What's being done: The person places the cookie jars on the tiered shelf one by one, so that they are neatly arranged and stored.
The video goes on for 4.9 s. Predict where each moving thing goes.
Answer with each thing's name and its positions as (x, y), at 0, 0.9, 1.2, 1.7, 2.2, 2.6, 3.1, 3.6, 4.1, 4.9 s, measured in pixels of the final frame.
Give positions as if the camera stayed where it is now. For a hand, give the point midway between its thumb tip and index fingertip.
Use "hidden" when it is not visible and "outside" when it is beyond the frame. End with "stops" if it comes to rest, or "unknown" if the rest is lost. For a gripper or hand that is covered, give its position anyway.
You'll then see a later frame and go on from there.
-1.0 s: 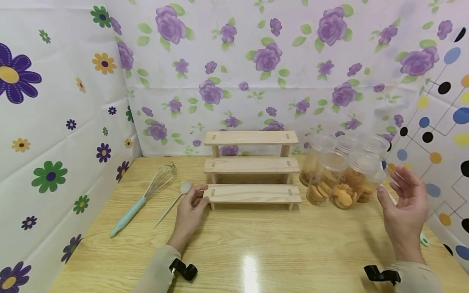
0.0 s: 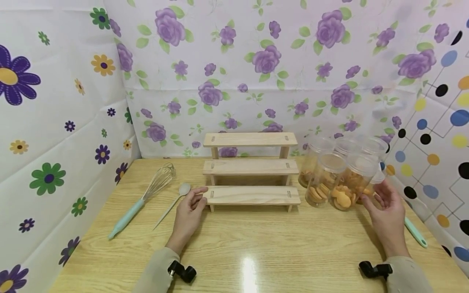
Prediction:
small clear jar with round orange cookies: (372, 185) (372, 185) (374, 185) (387, 182) (411, 159) (390, 135) (340, 124) (296, 124) (262, 123) (231, 116)
right hand: (364, 184) (361, 188) (361, 189) (376, 184) (399, 161) (377, 141) (331, 129) (290, 125) (259, 124) (228, 118)

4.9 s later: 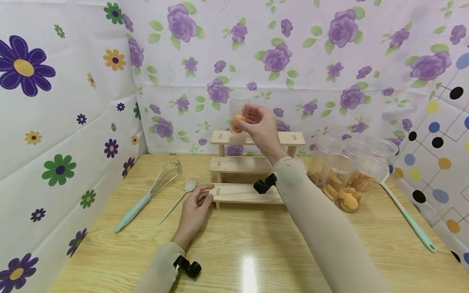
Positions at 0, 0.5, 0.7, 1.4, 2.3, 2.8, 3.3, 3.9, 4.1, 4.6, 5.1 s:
small clear jar with round orange cookies: (240, 114) (228, 116) (224, 119) stops
right hand: (237, 116) (225, 118) (222, 121) (227, 121) (278, 124) (335, 136) (382, 145) (381, 170) (376, 177) (356, 185) (352, 188)

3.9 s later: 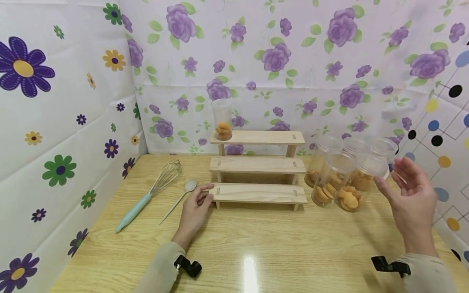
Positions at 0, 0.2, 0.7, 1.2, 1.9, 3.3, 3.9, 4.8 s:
tall clear jar with fish-shaped cookies: (361, 183) (361, 183) (361, 183) (361, 182) (366, 178) (358, 135) (307, 126) (263, 106)
right hand: (380, 169) (376, 176) (356, 185) (352, 187) (355, 187) (347, 147) (299, 131) (259, 111)

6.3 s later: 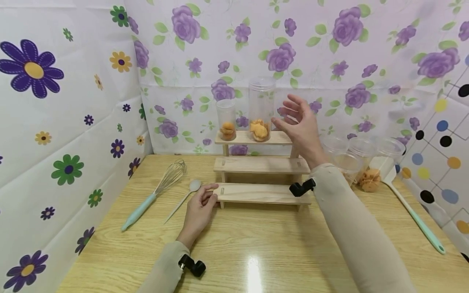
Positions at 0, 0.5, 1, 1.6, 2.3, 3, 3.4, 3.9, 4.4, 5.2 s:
tall clear jar with round sandwich cookies: (346, 171) (346, 171) (346, 171) (346, 171) (346, 171) (346, 171) (340, 179) (341, 179) (347, 172) (349, 160)
right hand: (276, 108) (310, 106) (359, 125) (374, 165) (349, 183) (336, 186) (330, 185) (331, 184) (333, 182) (334, 169)

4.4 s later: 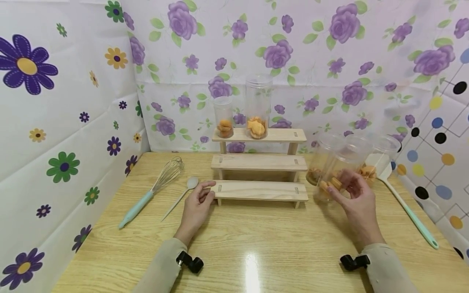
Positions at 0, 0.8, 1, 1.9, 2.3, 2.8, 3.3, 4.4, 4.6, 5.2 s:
tall clear jar with round sandwich cookies: (342, 169) (344, 157) (339, 150) (311, 107) (299, 100) (291, 105) stops
right hand: (329, 179) (330, 166) (329, 161) (303, 120) (292, 111) (286, 115) (289, 115) (354, 129) (371, 133) (394, 138)

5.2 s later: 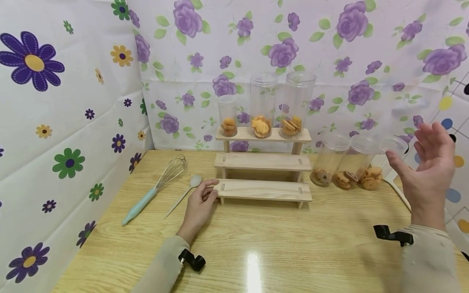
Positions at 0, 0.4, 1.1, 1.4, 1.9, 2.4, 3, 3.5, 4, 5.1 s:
tall clear jar with pretzel-shaped cookies: (382, 163) (382, 163) (382, 163) (384, 160) (386, 160) (401, 149) (413, 125) (392, 122) (343, 125) (244, 132)
right hand: (402, 139) (397, 154) (375, 167) (372, 168) (374, 168) (392, 160) (400, 141) (375, 136) (330, 138) (243, 142)

